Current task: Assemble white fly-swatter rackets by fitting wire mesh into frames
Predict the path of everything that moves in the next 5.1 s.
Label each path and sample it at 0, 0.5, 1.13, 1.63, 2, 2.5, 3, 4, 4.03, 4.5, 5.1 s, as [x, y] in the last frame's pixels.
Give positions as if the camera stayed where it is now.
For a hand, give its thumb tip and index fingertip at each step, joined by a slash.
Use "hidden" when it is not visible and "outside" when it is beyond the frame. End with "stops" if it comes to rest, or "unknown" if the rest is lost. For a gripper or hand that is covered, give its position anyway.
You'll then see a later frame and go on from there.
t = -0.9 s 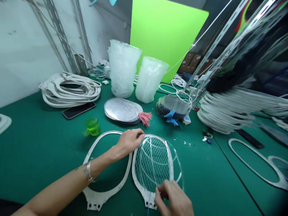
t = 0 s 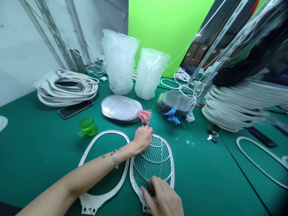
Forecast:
white racket frame with fitted mesh: [152, 168] [152, 168] [152, 168] [152, 168] [152, 168] [152, 168] [153, 164] hidden hidden hidden [190, 199]
white oval racket frame: [105, 167] [105, 167] [105, 167] [105, 167] [105, 167] [105, 167] [105, 167] [104, 169] [109, 170] [135, 159] [135, 159]
clear ribbed plastic spacer: [153, 164] [154, 165] [153, 162] [153, 163] [152, 162] [153, 162] [152, 161] hidden hidden hidden [190, 196]
left hand: [152, 134]/[151, 134] [151, 134]/[153, 134] [139, 193]/[145, 200] [141, 188]/[147, 191] [141, 192]/[146, 196] [140, 199]/[146, 197] [133, 211]/[149, 196] [133, 206]/[143, 176] [136, 207]/[146, 179] [183, 106]/[175, 109] [187, 88]/[180, 93]
right hand: [149, 182]/[152, 187] [156, 135]/[161, 137] outside/[152, 213] outside/[151, 212] outside/[151, 213] [155, 213]/[154, 209] [153, 193]/[157, 196] unknown

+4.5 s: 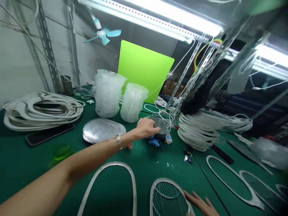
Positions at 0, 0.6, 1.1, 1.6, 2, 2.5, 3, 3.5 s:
white oval racket frame: [109, 195] [109, 195] [107, 212] [104, 213] stops
wire mesh with blue lead: hidden [159, 124] [157, 166] [118, 204] [118, 201] [117, 199] [117, 198] [115, 202]
left hand: [158, 131]/[153, 133] [160, 117]/[156, 120] outside/[102, 201] [82, 198]/[87, 177] [85, 200]/[89, 191] [111, 207]/[115, 181] [109, 205]/[113, 180] outside

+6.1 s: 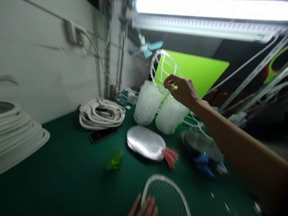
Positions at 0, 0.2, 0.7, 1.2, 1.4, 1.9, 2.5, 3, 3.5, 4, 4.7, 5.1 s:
clear ribbed plastic spacer: [166, 73] [177, 177] outside outside outside outside outside outside outside outside outside outside
left hand: outside/[161, 207] outside/[159, 215] [163, 179]/[161, 178] [163, 177]/[162, 178] [163, 177]/[162, 178] [163, 175]/[163, 179] [164, 176]/[162, 176] outside outside outside [150, 143]/[146, 135] [156, 144]/[150, 132]
right hand: [167, 91]/[164, 90] [191, 201]/[179, 197] outside outside outside [168, 179]/[172, 182] [170, 181]/[175, 182] outside outside outside [163, 150]/[165, 152] [162, 135]/[164, 138]

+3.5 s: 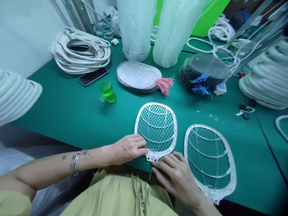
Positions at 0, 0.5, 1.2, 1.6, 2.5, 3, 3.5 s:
silver perforated mesh with red lead: hidden hidden [139, 76] [139, 74] [158, 130] stops
left hand: [145, 150]/[147, 151] [139, 157]/[149, 155] [144, 76]/[140, 69] [148, 72]/[141, 60] [145, 136]/[159, 133] [147, 127]/[161, 119] [165, 129]/[167, 114]
right hand: [156, 166]/[154, 164] [155, 151]/[159, 152] [156, 75]/[158, 78] [155, 59]/[159, 64] [159, 146]/[160, 144] [155, 142]/[157, 142] unknown

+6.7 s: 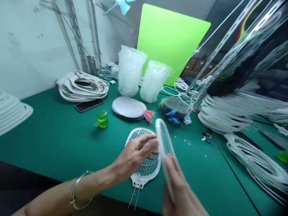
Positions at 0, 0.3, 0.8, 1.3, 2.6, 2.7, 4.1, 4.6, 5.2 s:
left hand: [156, 140]/[159, 137] [131, 133]/[132, 130] [131, 131]/[132, 135] [131, 132]/[130, 137] [130, 135]/[127, 139] [130, 135]/[127, 139] [130, 163]/[135, 134] [131, 167]/[135, 136] [129, 159]/[135, 135]

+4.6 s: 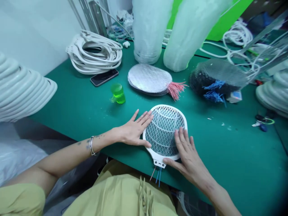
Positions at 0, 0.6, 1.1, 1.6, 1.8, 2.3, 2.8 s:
small green glue bottle: [118, 94] [118, 94] [137, 126] [150, 150] [147, 143] [148, 120] [163, 95]
left hand: [152, 148]/[156, 116] [150, 141]/[156, 115] [140, 132]/[143, 116] [153, 162]/[165, 150] [148, 152]/[156, 139] [149, 129]/[156, 114] [165, 105]/[171, 88]
right hand: [165, 157]/[176, 131] [159, 160]/[167, 133] stops

